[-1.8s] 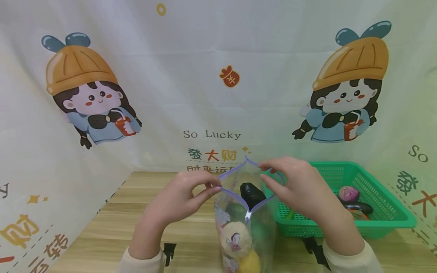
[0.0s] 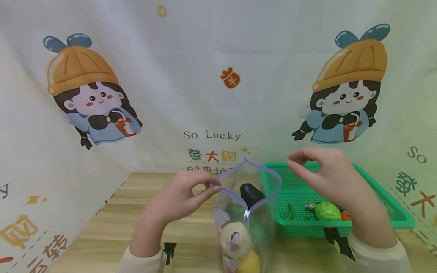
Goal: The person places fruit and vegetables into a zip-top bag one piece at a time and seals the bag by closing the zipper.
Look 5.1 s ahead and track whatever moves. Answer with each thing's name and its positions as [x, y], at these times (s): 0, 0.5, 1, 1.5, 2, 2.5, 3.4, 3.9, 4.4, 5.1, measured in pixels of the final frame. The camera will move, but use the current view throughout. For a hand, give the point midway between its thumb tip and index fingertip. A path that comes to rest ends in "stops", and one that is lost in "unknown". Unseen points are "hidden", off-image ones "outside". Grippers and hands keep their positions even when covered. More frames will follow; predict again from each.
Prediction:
purple onion: [350, 194] [350, 194] [346, 196] [342, 193] [342, 164] [284, 144] [254, 196] [265, 214] stops
right hand: [276, 161] [308, 175] [330, 189] [327, 188] [324, 164] [273, 147] [251, 194] [249, 191] [256, 160] [298, 188]

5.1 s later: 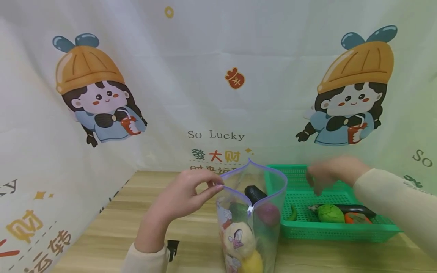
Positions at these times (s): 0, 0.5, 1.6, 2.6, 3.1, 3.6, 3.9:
green cabbage: [330, 214] [331, 213] [325, 180] [247, 174] [233, 207] stops
right hand: [302, 190] [310, 207] [303, 177] [236, 174] [230, 187] [236, 183] [241, 174]

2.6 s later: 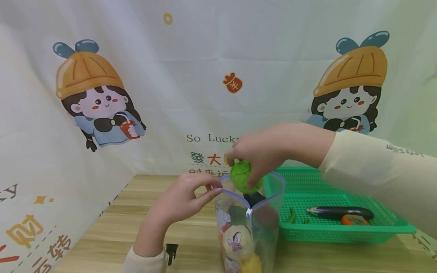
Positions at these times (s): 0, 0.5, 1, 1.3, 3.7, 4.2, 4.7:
green cabbage: [245, 177] [232, 211] stops
long dark eggplant: [342, 212] [342, 212] [342, 212] [342, 212] [318, 190] [299, 137] [268, 158]
left hand: [217, 188] [214, 187] [214, 187] [215, 187] [216, 187] [227, 194] [236, 204]
right hand: [234, 177] [229, 189] [235, 185] [240, 176] [305, 171] [304, 122] [272, 137]

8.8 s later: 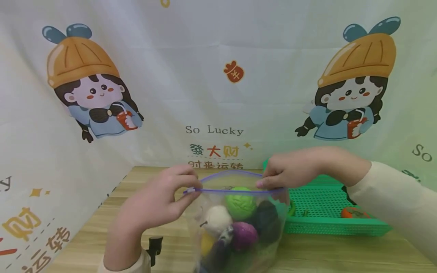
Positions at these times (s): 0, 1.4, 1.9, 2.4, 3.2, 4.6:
purple onion: [244, 236] [251, 245] stops
long dark eggplant: [217, 252] [224, 259] stops
orange persimmon: [355, 214] [355, 214] [364, 214] [322, 204] [250, 185] [219, 239]
left hand: [199, 190] [210, 188] [210, 189] [211, 195] [211, 193] [214, 198]
right hand: [261, 191] [333, 205] [336, 208] unknown

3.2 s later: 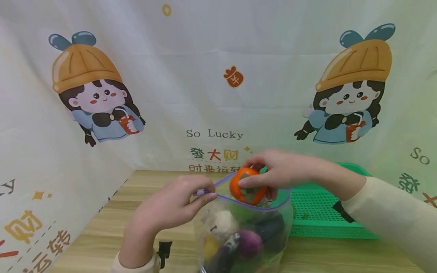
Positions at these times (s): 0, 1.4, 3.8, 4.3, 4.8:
orange persimmon: [248, 186] [219, 241] stops
green chili pepper and cucumber bunch: [291, 211] [291, 211] hidden [293, 210] [280, 148]
right hand: [236, 179] [223, 198] unknown

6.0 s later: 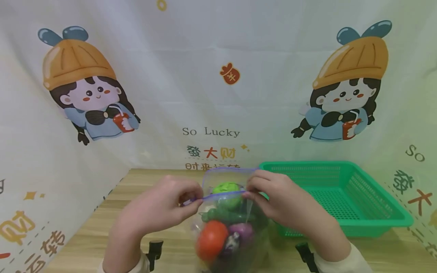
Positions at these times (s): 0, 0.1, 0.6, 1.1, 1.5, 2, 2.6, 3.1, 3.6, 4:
clear zip-top bag with purple zipper: [231, 224] [225, 221] [223, 221] [227, 224] [226, 226] [221, 232] [222, 231] [222, 227] [222, 231] [228, 223]
purple onion: [241, 233] [240, 219] hidden hidden hidden hidden hidden hidden hidden [205, 225]
green cabbage: [227, 195] [212, 191] [199, 204] [197, 208] [195, 211] [193, 215] [200, 212] [202, 210] [204, 215] [216, 202]
long dark eggplant: [227, 252] [239, 242] [247, 255] [250, 259] [251, 259] [254, 246] [256, 245] [255, 238] [255, 242] [262, 243]
orange persimmon: [212, 240] [224, 238] [237, 228] [234, 230] [237, 232] [236, 218] [244, 209] [244, 206] [245, 211] [253, 199]
green chili pepper and cucumber bunch: [224, 216] [225, 210] [219, 217] [219, 218] [222, 220] [215, 214] [227, 208] [227, 207] [229, 210] [239, 196]
left hand: [201, 202] [206, 204] [220, 203] [222, 201] [221, 201] [207, 196] [190, 192] [189, 192] [191, 196] [176, 185]
right hand: [237, 193] [235, 181] [232, 190] [226, 213] [235, 218] [246, 209] [265, 195] [260, 193] [254, 194] [260, 181]

